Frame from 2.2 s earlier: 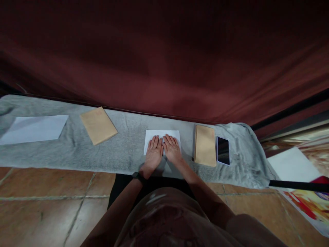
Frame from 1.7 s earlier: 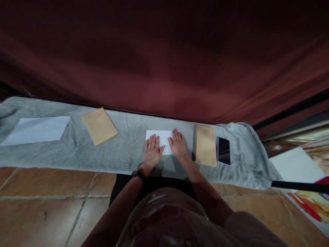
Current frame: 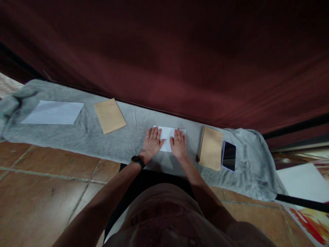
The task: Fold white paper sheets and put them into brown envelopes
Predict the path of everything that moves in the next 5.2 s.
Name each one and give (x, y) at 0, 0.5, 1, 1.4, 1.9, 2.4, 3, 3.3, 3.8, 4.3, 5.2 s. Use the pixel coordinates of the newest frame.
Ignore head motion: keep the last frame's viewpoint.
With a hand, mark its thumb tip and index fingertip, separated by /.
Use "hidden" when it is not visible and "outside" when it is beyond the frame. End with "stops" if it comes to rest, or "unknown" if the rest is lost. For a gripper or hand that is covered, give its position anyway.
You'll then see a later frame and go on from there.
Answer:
left hand: (164, 140)/(160, 130) (163, 140)/(160, 130) (160, 140)/(156, 129) (164, 141)/(161, 131) (172, 140)/(168, 130) (165, 139)/(166, 130) (160, 138)/(158, 129) (156, 141)/(154, 133) (162, 140)/(158, 131) (161, 142)/(156, 132) (163, 148)/(165, 138)
right hand: (172, 139)/(175, 131) (167, 141)/(168, 133) (177, 142)/(181, 134) (182, 144)/(185, 136) (182, 144)/(185, 136) (168, 139)/(169, 132) (175, 138)/(177, 131) (179, 143)/(183, 135) (167, 151)/(168, 140) (180, 140)/(175, 137) (166, 149)/(168, 139)

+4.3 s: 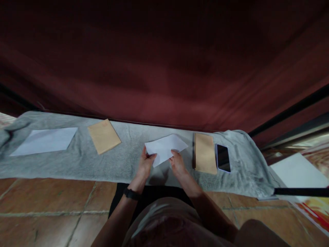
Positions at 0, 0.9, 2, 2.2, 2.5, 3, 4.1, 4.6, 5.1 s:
left hand: (156, 154)/(150, 146) (159, 161)/(160, 150) (149, 159)/(144, 151) (155, 158)/(151, 148) (160, 157)/(161, 147) (159, 152)/(156, 143) (161, 156)/(162, 147) (162, 150)/(162, 141) (162, 157)/(164, 148)
right hand: (174, 150)/(169, 147) (162, 161)/(162, 150) (173, 158)/(176, 149) (171, 156)/(173, 147) (161, 155)/(162, 147) (162, 150)/(163, 143) (163, 157)/(163, 149) (161, 170)/(160, 161) (165, 170)/(163, 162)

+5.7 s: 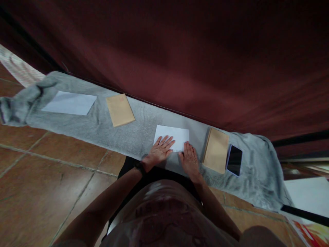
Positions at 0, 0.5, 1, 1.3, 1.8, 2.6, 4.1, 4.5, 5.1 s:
left hand: (171, 151)/(174, 142) (171, 152)/(173, 143) (169, 150)/(169, 139) (164, 144)/(161, 133) (175, 139)/(174, 130) (168, 135)/(167, 126) (159, 142)/(158, 141) (157, 144)/(157, 139) (169, 151)/(168, 140)
right hand: (181, 154)/(185, 144) (176, 146)/(177, 138) (173, 139)/(175, 131) (178, 137)/(181, 130) (179, 138)/(183, 131) (175, 139)/(177, 131) (172, 149)/(171, 141) (174, 153)/(176, 144) (177, 154)/(179, 145)

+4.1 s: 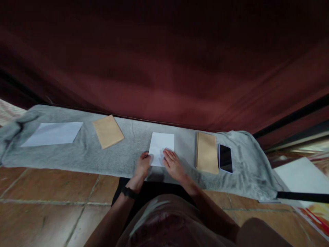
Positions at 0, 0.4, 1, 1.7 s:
left hand: (151, 155)/(150, 155) (150, 158)/(149, 153) (163, 162)/(159, 152) (172, 151)/(171, 142)
right hand: (164, 160)/(163, 152) (168, 164)/(168, 154) (170, 164)/(171, 154) (172, 165)/(172, 155)

